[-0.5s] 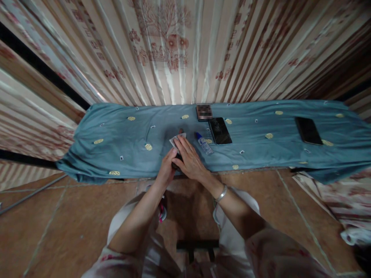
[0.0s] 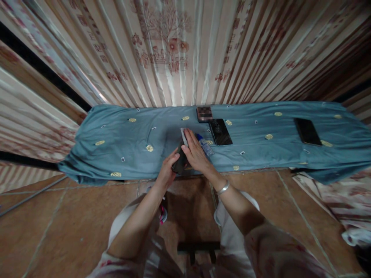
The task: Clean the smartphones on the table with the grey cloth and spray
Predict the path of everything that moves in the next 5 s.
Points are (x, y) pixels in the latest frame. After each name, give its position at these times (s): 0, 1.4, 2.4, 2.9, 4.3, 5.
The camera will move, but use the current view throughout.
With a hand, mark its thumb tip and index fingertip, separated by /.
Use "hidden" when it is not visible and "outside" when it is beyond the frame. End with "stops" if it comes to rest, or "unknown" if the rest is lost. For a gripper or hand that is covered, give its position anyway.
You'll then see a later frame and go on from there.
black smartphone: (180, 159) (165, 147) (169, 146) (175, 143) (179, 150) (183, 151)
grey cloth: (184, 137) (171, 158) (169, 157) (184, 146) hidden (196, 152)
translucent phone case: (180, 159) (165, 147) (169, 146) (175, 143) hidden hidden
left hand: (179, 154)/(182, 148) (159, 146)/(167, 141) (166, 145)/(169, 150) (180, 155)/(172, 143) (182, 165)/(170, 144) (184, 156)/(173, 143)
right hand: (182, 146)/(184, 130) (176, 163)/(167, 156) (173, 159)/(166, 156) (187, 142)/(184, 145) unknown

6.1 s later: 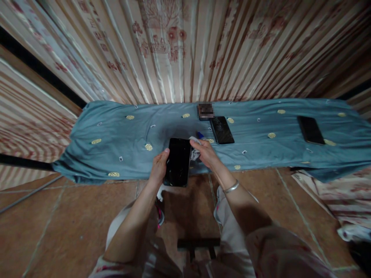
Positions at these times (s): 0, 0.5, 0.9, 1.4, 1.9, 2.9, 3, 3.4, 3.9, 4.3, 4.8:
black smartphone: (178, 162) (169, 151) (167, 149) (168, 150) (170, 152) (170, 153) (170, 153) (168, 152) (168, 153) (168, 154) (167, 150)
grey cloth: (191, 157) (188, 163) (185, 168) (186, 170) (186, 172) (187, 170) (188, 170) (187, 157) (186, 160) (188, 166) (186, 165)
left hand: (171, 148)/(175, 154) (159, 141)/(164, 146) (154, 140)/(161, 142) (156, 142)/(163, 144) (158, 142)/(164, 145) (159, 144)/(165, 146) (159, 143)/(165, 146) (154, 142)/(171, 143) (152, 142)/(173, 143) (152, 143)/(172, 143) (152, 139)/(172, 141)

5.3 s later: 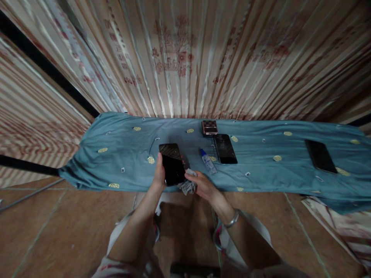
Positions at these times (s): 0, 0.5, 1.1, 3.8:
black smartphone: (172, 164) (172, 162) (181, 153) (179, 160)
grey cloth: (188, 184) (187, 181) (194, 171) (194, 176)
left hand: (161, 151)/(178, 154) (159, 149)/(176, 150) (183, 170)/(175, 154) (184, 172)/(183, 161)
right hand: (185, 175)/(184, 175) (183, 173)/(186, 175) (189, 164)/(192, 164) (188, 170)/(192, 171)

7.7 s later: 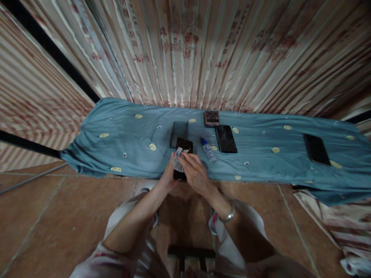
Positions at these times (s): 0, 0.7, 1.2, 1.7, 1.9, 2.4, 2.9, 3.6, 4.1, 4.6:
black smartphone: (183, 156) (188, 169) (187, 164) (186, 169) (182, 163) (177, 154) (171, 152) (182, 161) (186, 169) (184, 162)
grey cloth: (179, 159) (188, 147) (194, 146) (188, 146) (179, 151) (172, 161) (177, 159) (180, 152) (187, 146) (193, 149)
left hand: (174, 154)/(185, 153) (184, 158)/(195, 161) (181, 158)/(194, 161) (183, 158)/(191, 156) (177, 156)/(184, 153) (167, 152)/(180, 151) (161, 148)/(178, 148) (175, 155)/(185, 151) (183, 159)/(191, 161) (183, 156)/(191, 160)
right hand: (185, 166)/(175, 156) (194, 156)/(188, 142) (197, 153)/(193, 141) (190, 157)/(183, 143) (184, 163)/(175, 150) (176, 174)/(166, 160) (181, 170)/(171, 158) (183, 165)/(175, 151) (192, 155)/(185, 140) (194, 151)/(191, 140)

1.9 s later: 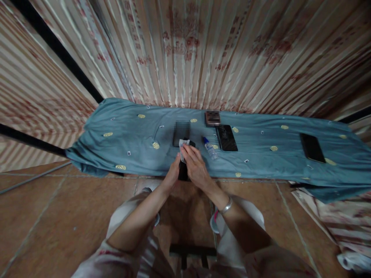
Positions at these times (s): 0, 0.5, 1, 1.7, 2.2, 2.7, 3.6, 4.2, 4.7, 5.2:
black smartphone: (185, 161) (180, 152) (174, 150) (186, 158) (190, 166) (188, 159) (176, 151) (171, 149) (172, 149) (174, 148)
grey cloth: (183, 148) (176, 158) (181, 157) (184, 150) (190, 144) (195, 147) (183, 161) (185, 159) (179, 164) (177, 164)
left hand: (181, 154)/(187, 151) (171, 150)/(183, 149) (165, 146)/(181, 146) (178, 152)/(188, 149) (187, 157)/(194, 158) (186, 153)/(194, 157) (170, 145)/(179, 149) (160, 143)/(177, 145) (165, 145)/(179, 147) (170, 145)/(175, 144)
right hand: (187, 160)/(179, 147) (180, 171)/(170, 157) (185, 167)/(175, 156) (187, 162)/(179, 149) (195, 152)/(188, 138) (197, 149)/(194, 139) (182, 159)/(179, 159) (188, 162)/(181, 155) (181, 167)/(174, 159) (179, 166)/(176, 156)

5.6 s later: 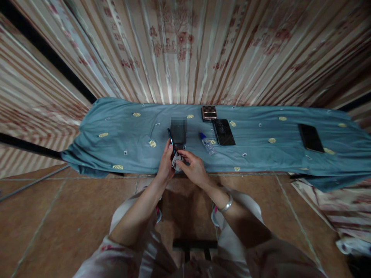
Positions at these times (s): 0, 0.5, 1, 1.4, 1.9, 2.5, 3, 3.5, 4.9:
black smartphone: (173, 145) (181, 146) (187, 152) (189, 153) (184, 156) (187, 159) (184, 160) (178, 150) (179, 150)
grey cloth: (176, 160) (181, 152) (187, 142) (193, 140) (194, 139) (192, 141) (183, 142) (173, 156) (175, 158)
left hand: (172, 144)/(173, 138) (173, 146)/(182, 142) (191, 155)/(188, 146) (193, 159)/(191, 149) (182, 151)/(190, 151) (180, 151)/(194, 153) (178, 151)/(189, 149) (170, 147)/(185, 149) (168, 147)/(183, 149)
right hand: (177, 161)/(175, 152) (180, 153)/(180, 143) (188, 141)/(188, 135) (194, 136)/(189, 139) (195, 135)/(192, 143) (194, 139)/(190, 138) (186, 148)/(179, 140) (179, 162)/(168, 154) (180, 162)/(171, 155)

